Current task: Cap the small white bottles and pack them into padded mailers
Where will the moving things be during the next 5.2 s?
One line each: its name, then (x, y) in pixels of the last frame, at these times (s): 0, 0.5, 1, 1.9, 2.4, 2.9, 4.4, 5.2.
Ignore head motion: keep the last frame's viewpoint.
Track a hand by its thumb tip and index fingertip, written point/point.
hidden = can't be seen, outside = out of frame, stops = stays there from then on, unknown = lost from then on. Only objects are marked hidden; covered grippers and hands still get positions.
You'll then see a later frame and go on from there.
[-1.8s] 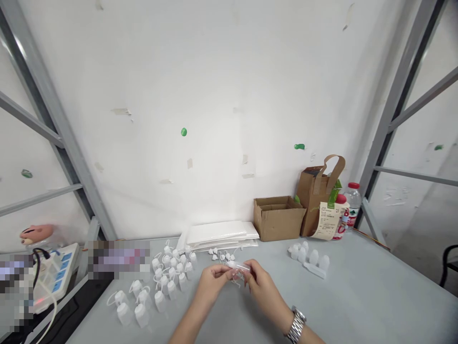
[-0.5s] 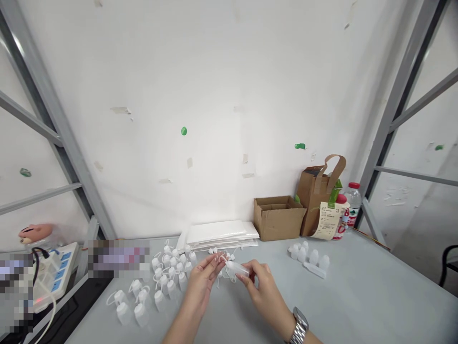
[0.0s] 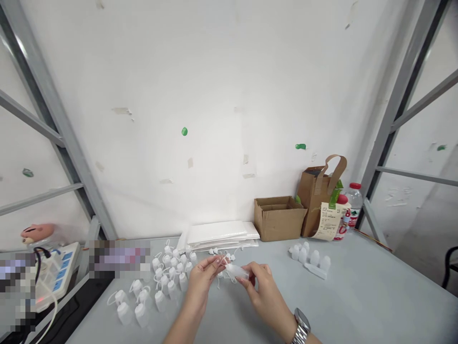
small white bottle with tethered cap: (238, 272) (237, 275) (214, 295) (189, 286) (190, 286) (191, 282) stops
left hand: (223, 257)/(223, 257) (228, 260)/(227, 259) (110, 307)/(105, 287) (79, 322)/(62, 306) (89, 307)/(87, 290) (92, 307)/(83, 290) (219, 298)/(227, 284) (224, 280)/(228, 274)
right hand: (242, 277)/(240, 277) (240, 279)/(239, 283) (219, 303)/(225, 308) (198, 289)/(200, 286) (198, 290)/(200, 289) (199, 285)/(201, 285) (293, 283)/(289, 275) (316, 272)/(316, 270)

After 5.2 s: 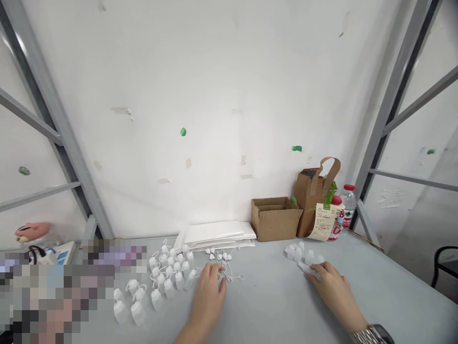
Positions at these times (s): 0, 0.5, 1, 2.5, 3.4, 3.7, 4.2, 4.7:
small translucent white bottle: (309, 269) (291, 276) (285, 274) (236, 278) stops
thin white tether strap with tip cap: hidden (216, 273) (216, 272) (229, 269) hidden hidden hidden hidden
left hand: (220, 278)/(225, 272) (215, 275)/(220, 268) (215, 274)/(219, 266) (229, 265)/(232, 262) (228, 268)/(234, 263) (232, 269)/(236, 265) (229, 272)/(237, 265) (226, 273)/(232, 258)
right hand: (310, 272)/(310, 269) (293, 277)/(292, 276) (287, 276)/(286, 275) (233, 284)/(235, 283) (231, 282)/(234, 285) (236, 282)/(236, 288) (233, 284)/(235, 289) (229, 285)/(232, 289)

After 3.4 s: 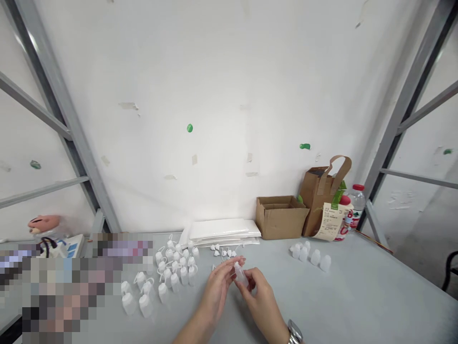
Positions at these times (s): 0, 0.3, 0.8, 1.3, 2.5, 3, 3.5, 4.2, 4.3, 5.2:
right hand: (237, 278)/(240, 282) (242, 279)/(241, 284) (240, 281)/(241, 286) (236, 282)/(238, 286) (238, 284)/(237, 298) (240, 284)/(232, 293) (235, 282)/(232, 289) (235, 279)/(231, 286) (235, 279)/(232, 286) (237, 279)/(233, 290)

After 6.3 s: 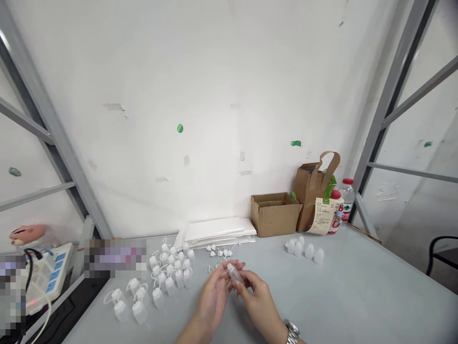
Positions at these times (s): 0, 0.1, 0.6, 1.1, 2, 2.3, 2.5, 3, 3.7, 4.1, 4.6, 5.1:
thin white tether strap with tip cap: hidden hidden hidden hidden (237, 254) (247, 257) (244, 268) (243, 280) (238, 283) (233, 283) (232, 291) (230, 283)
left hand: (228, 269)/(236, 262) (228, 269)/(235, 261) (227, 271)/(232, 262) (227, 273)/(230, 263) (240, 273)/(237, 265) (239, 270)/(239, 258) (236, 270)/(240, 260) (235, 269)/(241, 259) (234, 271)/(242, 261) (230, 272)/(240, 261) (229, 276)/(237, 260) (229, 271)/(239, 262)
right hand: (233, 279)/(231, 280) (232, 279)/(230, 281) (231, 280)/(228, 284) (228, 282)/(227, 291) (238, 279)/(237, 277) (235, 276)/(235, 274) (235, 279)/(237, 280) (238, 278)/(239, 284) (240, 281)/(238, 283) (243, 285)/(236, 285) (240, 283)/(237, 287) (236, 281)/(238, 290)

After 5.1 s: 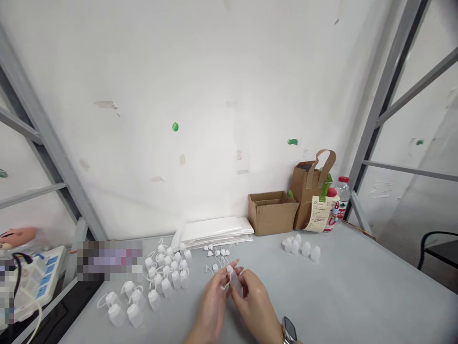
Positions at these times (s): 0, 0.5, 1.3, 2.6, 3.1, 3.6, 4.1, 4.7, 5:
small translucent white bottle: (235, 280) (232, 279) (231, 279) (233, 277) (233, 275) (234, 271) (233, 270) (242, 260) (240, 262)
thin white tether strap with tip cap: (227, 283) (236, 279) (232, 277) (241, 262) (239, 254) (242, 251) (237, 253) (248, 249) (246, 250)
left hand: (226, 271)/(237, 261) (225, 270)/(233, 266) (230, 263)/(234, 267) (231, 265)/(237, 264) (229, 265)/(236, 259) (227, 266)/(237, 258) (221, 263)/(233, 258) (206, 277)/(215, 259) (214, 264)/(221, 266)
right hand: (234, 280)/(236, 289) (225, 288)/(237, 290) (230, 283)/(233, 292) (236, 274)/(236, 289) (234, 273)/(232, 288) (238, 271)/(230, 282) (238, 268)/(231, 281) (246, 257)/(238, 269) (245, 259)/(236, 269)

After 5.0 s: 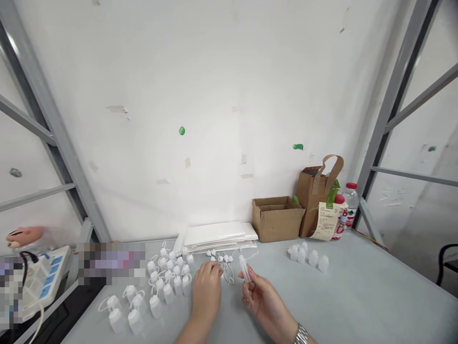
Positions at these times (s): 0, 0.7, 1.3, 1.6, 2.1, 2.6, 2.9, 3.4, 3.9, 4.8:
small translucent white bottle: (244, 269) (235, 283) (236, 287) (236, 288) (239, 285) (240, 286) (235, 281) (234, 282) (237, 280) (242, 275)
thin white tether strap with tip cap: (251, 257) (231, 288) (222, 287) (219, 296) (230, 280) (243, 267) (235, 294) (229, 291) (222, 287) (226, 278)
left hand: (217, 271)/(224, 273) (224, 263)/(223, 267) (229, 268)/(232, 267) (231, 270)/(232, 266) (233, 270)/(235, 265) (234, 273)/(235, 269) (229, 268)/(231, 267) (229, 268)/(230, 270) (228, 263)/(234, 262) (232, 278)/(232, 281)
right hand: (249, 267)/(241, 277) (229, 292)/(237, 293) (234, 296)/(237, 295) (235, 296)/(237, 297) (245, 270)/(237, 289) (242, 271)/(235, 301) (237, 282)/(237, 286) (237, 281)/(237, 293) (244, 275)/(237, 293) (244, 274)/(243, 281)

